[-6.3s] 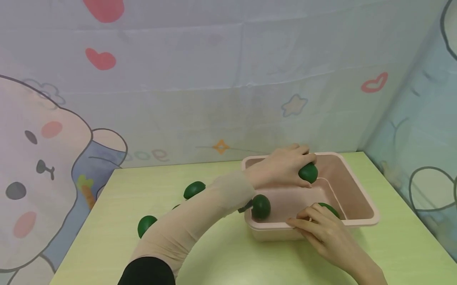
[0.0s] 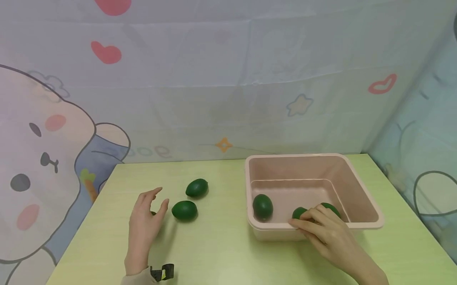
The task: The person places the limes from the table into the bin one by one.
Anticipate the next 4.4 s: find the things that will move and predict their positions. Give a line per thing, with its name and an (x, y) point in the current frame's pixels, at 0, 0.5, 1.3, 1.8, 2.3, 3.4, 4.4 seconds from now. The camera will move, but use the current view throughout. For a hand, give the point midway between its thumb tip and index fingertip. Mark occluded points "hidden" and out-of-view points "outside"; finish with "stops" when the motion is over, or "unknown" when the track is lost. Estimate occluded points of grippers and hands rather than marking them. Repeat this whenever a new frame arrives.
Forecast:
green lime: (152, 221) (152, 221) (150, 224) (151, 223) (151, 223) (153, 212) (178, 194)
left hand: (167, 191) (154, 200) (156, 208) (157, 209) (156, 209) (160, 200) (185, 184)

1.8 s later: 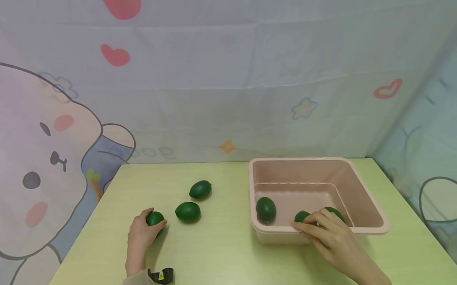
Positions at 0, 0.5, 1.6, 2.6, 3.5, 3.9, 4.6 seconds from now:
green lime: (155, 223) (155, 223) (157, 212) (182, 194) (203, 177) (217, 171) (242, 164)
left hand: (161, 209) (160, 209) (164, 200) (189, 185) (209, 169) (222, 164) (246, 160)

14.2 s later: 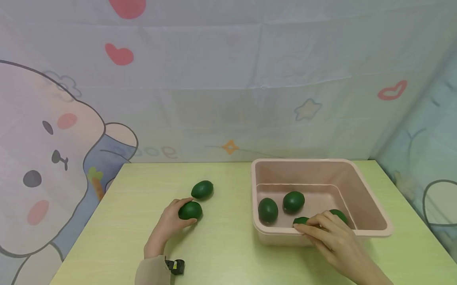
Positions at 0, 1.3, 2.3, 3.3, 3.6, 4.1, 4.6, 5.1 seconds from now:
green lime: (191, 211) (189, 206) (200, 193) (221, 178) (235, 178) (258, 176) (273, 175) (292, 174)
left hand: (196, 205) (195, 199) (205, 189) (224, 173) (237, 174) (257, 173) (272, 172) (290, 173)

